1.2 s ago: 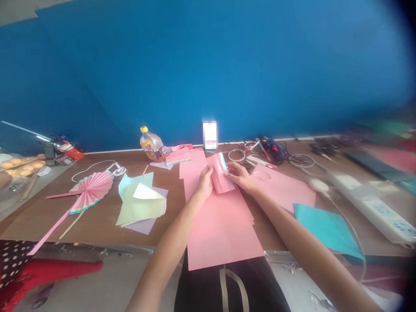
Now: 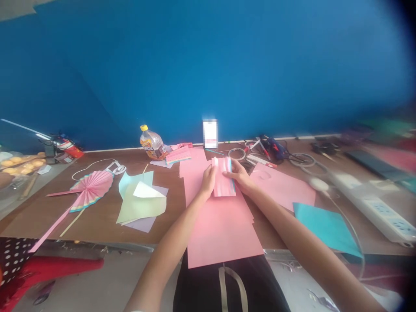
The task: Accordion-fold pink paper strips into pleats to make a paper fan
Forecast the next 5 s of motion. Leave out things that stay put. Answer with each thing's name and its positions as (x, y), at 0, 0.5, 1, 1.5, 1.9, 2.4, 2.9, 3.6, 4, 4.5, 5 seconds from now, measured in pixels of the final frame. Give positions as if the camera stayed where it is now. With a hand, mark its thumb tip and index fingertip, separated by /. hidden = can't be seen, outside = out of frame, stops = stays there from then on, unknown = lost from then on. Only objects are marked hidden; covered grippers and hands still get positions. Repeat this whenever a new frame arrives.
pink pleated paper with teal edge: (224, 177) (224, 184) (223, 187) (223, 185) (226, 183) (224, 175) (226, 172) (227, 178) stops
left hand: (217, 166)/(222, 167) (222, 169)/(219, 178) (221, 167)/(223, 176) (220, 168)/(221, 174) (223, 173)/(224, 166) (218, 169)/(218, 162) (222, 177)/(221, 165) (222, 182)/(226, 170) (220, 173)/(222, 175) stops
right hand: (226, 173)/(226, 159) (229, 168)/(229, 157) (227, 170)/(227, 159) (227, 171)/(227, 158) (228, 171)/(229, 157) (226, 172)/(227, 158) (226, 171)/(230, 154) (235, 163)/(236, 160) (241, 160)/(235, 163) (231, 168)/(233, 161) (230, 170)/(230, 160)

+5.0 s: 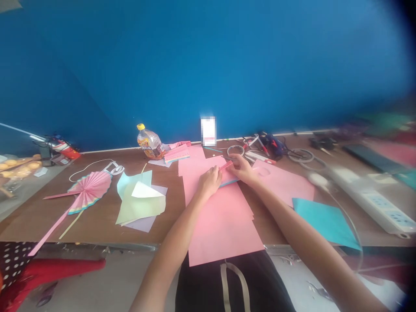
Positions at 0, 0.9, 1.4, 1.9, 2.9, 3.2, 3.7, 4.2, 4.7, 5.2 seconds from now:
left hand: (221, 171)/(220, 173) (226, 174)/(216, 172) (226, 174)/(218, 175) (226, 174)/(218, 174) (220, 170)/(218, 173) (221, 170)/(218, 173) (229, 177)/(221, 175) (225, 174)/(220, 176) stops
right hand: (229, 168)/(229, 157) (230, 172)/(226, 163) (228, 170)/(225, 167) (228, 169)/(226, 165) (230, 168)/(228, 157) (229, 167)/(228, 159) (231, 165)/(229, 164) stops

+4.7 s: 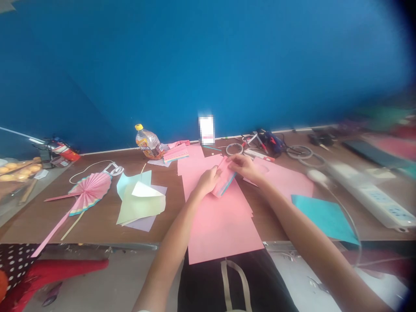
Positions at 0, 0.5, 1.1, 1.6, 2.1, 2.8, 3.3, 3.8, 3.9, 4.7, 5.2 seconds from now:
left hand: (222, 169)/(220, 175) (223, 171)/(221, 174) (230, 181)/(228, 171) (224, 170)/(222, 174) (231, 176)/(228, 168) (227, 169)/(226, 174) (222, 171)/(224, 173) (227, 175)/(223, 167) (226, 174)/(223, 167) (226, 171)/(226, 168) (225, 169)/(224, 177)

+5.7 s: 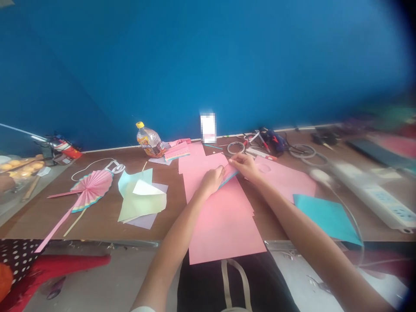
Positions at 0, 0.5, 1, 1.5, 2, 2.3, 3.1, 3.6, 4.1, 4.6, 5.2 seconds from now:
pink pleated paper with teal edge: (227, 175) (226, 175) (225, 175) (227, 173) (229, 169) (230, 169) (225, 175) (229, 168) (223, 169) stops
left hand: (225, 169)/(223, 176) (225, 171)/(220, 178) (223, 171)/(222, 176) (224, 171)/(221, 175) (220, 166)/(218, 176) (223, 169)/(220, 177) (227, 170)/(225, 177) (221, 169)/(225, 165) (222, 167)/(223, 164) (220, 169)/(220, 158) (227, 173)/(224, 165)
right hand: (230, 161)/(231, 163) (228, 166)/(227, 166) (228, 168)/(227, 165) (230, 163)/(228, 162) (238, 155)/(239, 151) (237, 156)/(238, 152) (232, 161)/(231, 155) (238, 156)/(240, 151) (233, 158)/(233, 153) (230, 161)/(230, 160) (230, 161)/(229, 157)

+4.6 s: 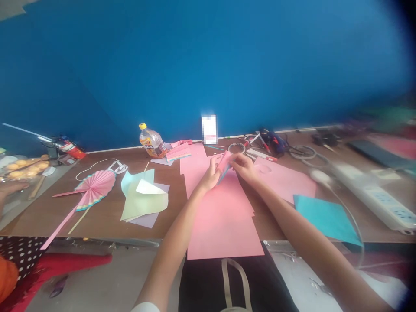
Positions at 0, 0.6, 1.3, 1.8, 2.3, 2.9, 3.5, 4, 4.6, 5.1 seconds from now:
pink pleated paper with teal edge: (224, 166) (223, 168) (225, 176) (228, 171) (228, 169) (225, 164) (223, 167) (218, 162) (224, 168) (224, 167)
left hand: (221, 169)/(222, 158) (228, 173)/(225, 166) (227, 172)/(227, 171) (231, 180)/(225, 172) (228, 179)/(226, 170) (224, 174)/(223, 169) (220, 167)/(220, 160) (216, 162)/(216, 162) (221, 163)/(221, 171) (223, 166)/(223, 170)
right hand: (232, 162)/(231, 161) (231, 162)/(230, 158) (233, 165)/(230, 165) (234, 168)/(232, 164) (233, 166)/(232, 163) (237, 163)/(237, 161) (237, 163)/(237, 162) (224, 170)/(226, 162) (226, 164)/(229, 172) (226, 164)/(226, 168)

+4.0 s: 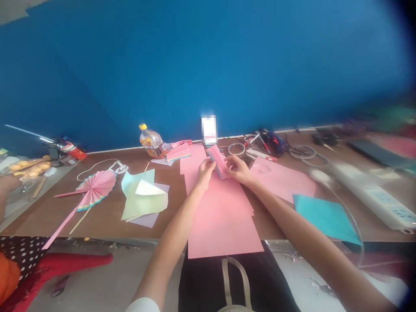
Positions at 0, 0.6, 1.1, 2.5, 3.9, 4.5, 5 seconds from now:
pink pleated paper with teal edge: (218, 162) (223, 167) (224, 167) (215, 162) (215, 166) (221, 168) (224, 168)
left hand: (216, 162)/(215, 161) (220, 163)/(221, 170) (222, 165)/(223, 169) (215, 161)/(215, 165) (205, 156)/(207, 157) (221, 172)/(223, 169) (221, 169)/(221, 172)
right hand: (224, 169)/(226, 162) (225, 164)/(229, 171) (226, 163)/(226, 168) (221, 168)/(217, 165) (221, 171)/(217, 164) (226, 170)/(222, 166) (229, 164)/(229, 162)

